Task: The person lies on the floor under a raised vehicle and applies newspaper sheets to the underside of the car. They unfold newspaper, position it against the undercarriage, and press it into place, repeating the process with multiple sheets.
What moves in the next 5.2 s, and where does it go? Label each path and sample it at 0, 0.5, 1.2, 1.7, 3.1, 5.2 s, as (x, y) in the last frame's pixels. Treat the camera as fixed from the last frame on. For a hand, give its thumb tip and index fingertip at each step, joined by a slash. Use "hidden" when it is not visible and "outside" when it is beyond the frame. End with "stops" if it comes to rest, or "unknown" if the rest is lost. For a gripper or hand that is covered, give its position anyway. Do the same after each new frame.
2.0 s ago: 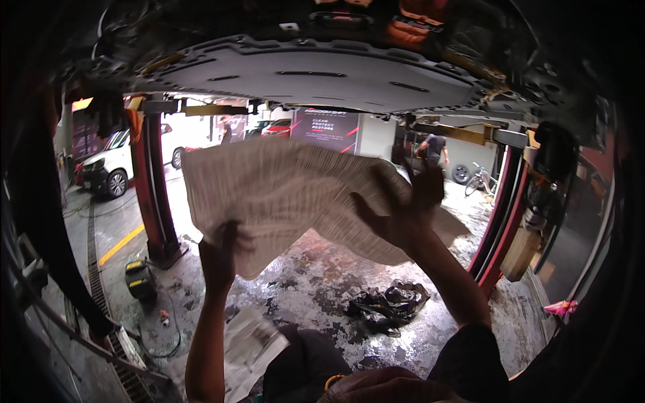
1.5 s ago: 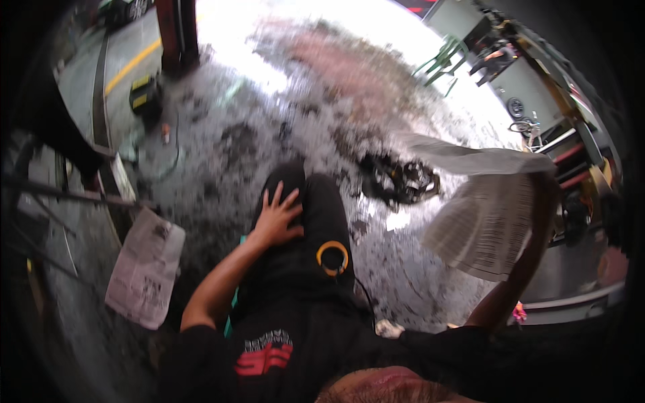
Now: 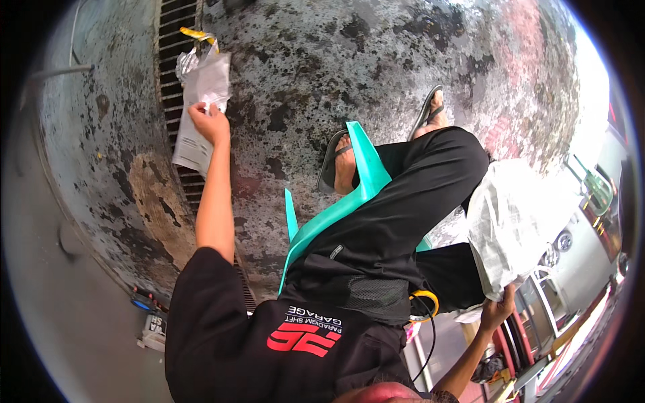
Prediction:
large unfolded newspaper sheet: (506, 227) (497, 205) (479, 252) (483, 305) outside outside
folded newspaper: (204, 111) (479, 368) (511, 285) (496, 266) (452, 396) (452, 396)
left hand: (212, 105)/(201, 107) (453, 206)/(467, 196) (465, 200)/(464, 183) (442, 220)/(434, 202) unknown
right hand: (500, 285)/(503, 280) (493, 267)/(495, 256) (478, 292)/(484, 287) (501, 324)/(510, 323) outside unknown

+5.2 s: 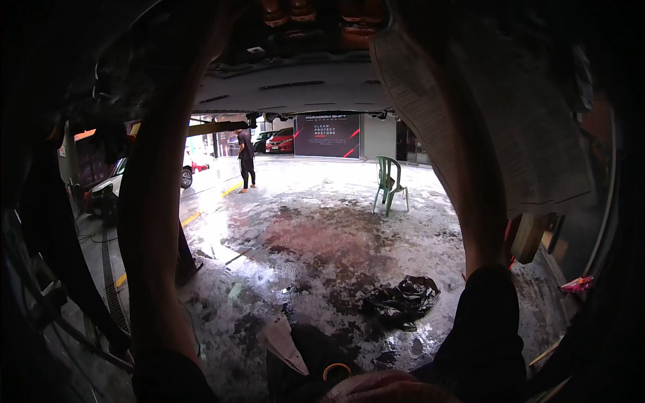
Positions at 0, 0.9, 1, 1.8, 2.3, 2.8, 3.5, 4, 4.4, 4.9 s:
large unfolded newspaper sheet: (509, 121) (517, 92) (514, 93) (497, 97) (473, 67) (474, 74) (487, 69) (479, 66) (473, 63) (497, 66)
left hand: outside outside outside outside outside outside (208, 3)/outside (180, 17)/(188, 17) (206, 18)/outside (261, 17)/(263, 9)
right hand: outside outside outside (408, 28)/(414, 3) outside outside (386, 0)/outside outside outside outside

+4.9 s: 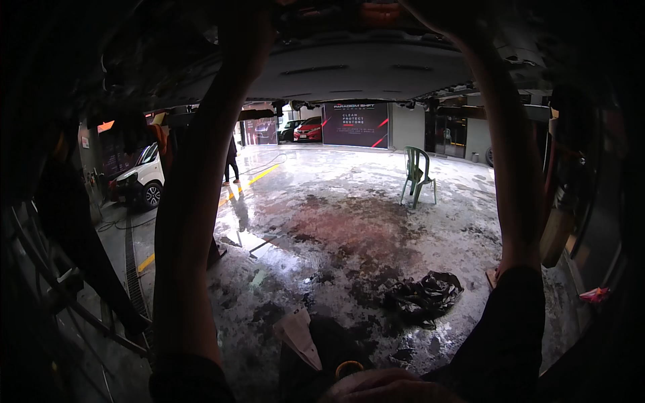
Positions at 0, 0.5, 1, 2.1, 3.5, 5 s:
large unfolded newspaper sheet: (519, 50) (482, 27) (493, 32) (469, 10) (469, 10) (481, 2)
left hand: (258, 7)/outside (244, 8)/(250, 0) (242, 31)/(243, 29) (193, 32)/(195, 13) (188, 26)/(170, 16) (171, 35)/(168, 17)
right hand: outside (397, 18)/outside (395, 38)/(397, 7) (221, 6)/(229, 7) (203, 10)/(211, 9) (401, 0)/outside

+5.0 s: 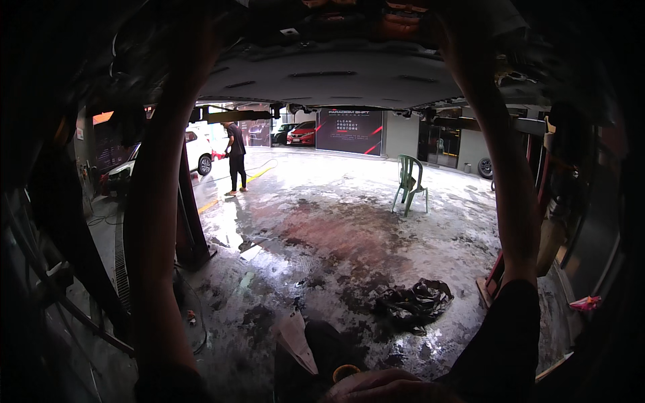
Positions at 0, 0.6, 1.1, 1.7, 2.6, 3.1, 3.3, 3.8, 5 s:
large unfolded newspaper sheet: (509, 30) (501, 30) (506, 32) (498, 35) (484, 40) (471, 11) hidden hidden (482, 14)
left hand: (208, 20)/(207, 2) (292, 35)/(299, 6) (300, 29)/(295, 24) (306, 22)/(303, 10) (320, 32)/(307, 9) (313, 18)/outside outside (239, 3)/outside (221, 9)/outside
right hand: (437, 20)/outside (436, 35)/(429, 18) (429, 27)/(430, 14) (437, 11)/outside (414, 22)/(433, 11) (415, 33)/(411, 5) (430, 8)/outside outside (218, 0)/outside

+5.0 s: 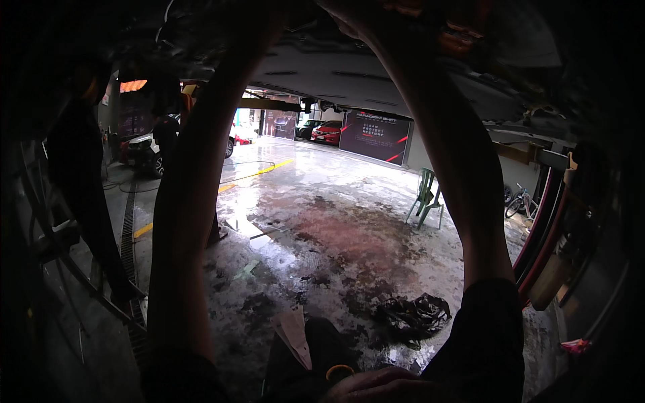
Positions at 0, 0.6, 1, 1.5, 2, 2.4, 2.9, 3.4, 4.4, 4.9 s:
large unfolded newspaper sheet: (524, 45) hidden hidden hidden hidden hidden hidden hidden hidden (496, 66)
left hand: outside (279, 20)/(268, 6) outside outside (364, 4)/outside (389, 2)/outside outside outside outside outside
right hand: outside (483, 15)/outside (469, 11)/outside (456, 21)/(461, 3) (452, 15)/outside (435, 22)/(447, 7) (459, 8)/(470, 3) (426, 13)/outside (471, 36)/(481, 20) (523, 61)/(524, 49)

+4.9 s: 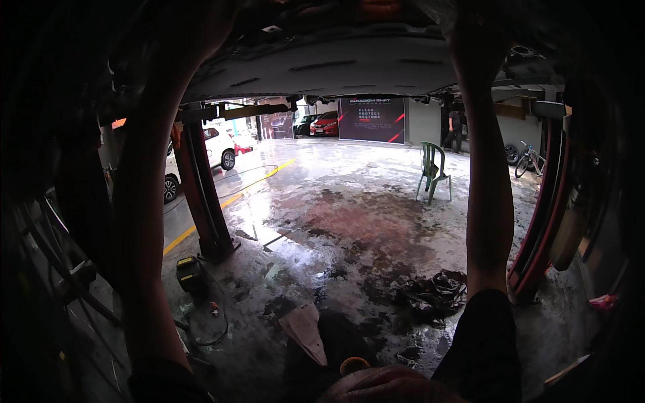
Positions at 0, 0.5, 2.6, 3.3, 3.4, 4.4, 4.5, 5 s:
large unfolded newspaper sheet: (443, 15) (415, 13) (516, 33) (481, 32) (481, 32) (481, 32) (481, 32) hidden
left hand: outside outside outside outside outside (312, 16)/outside (327, 9)/outside (370, 76)/(375, 64)
right hand: (474, 1)/outside (404, 20)/outside (440, 5)/outside (349, 14)/outside (350, 17)/(351, 5) (353, 27)/(341, 10) (356, 46)/(342, 25) (398, 95)/(385, 82)

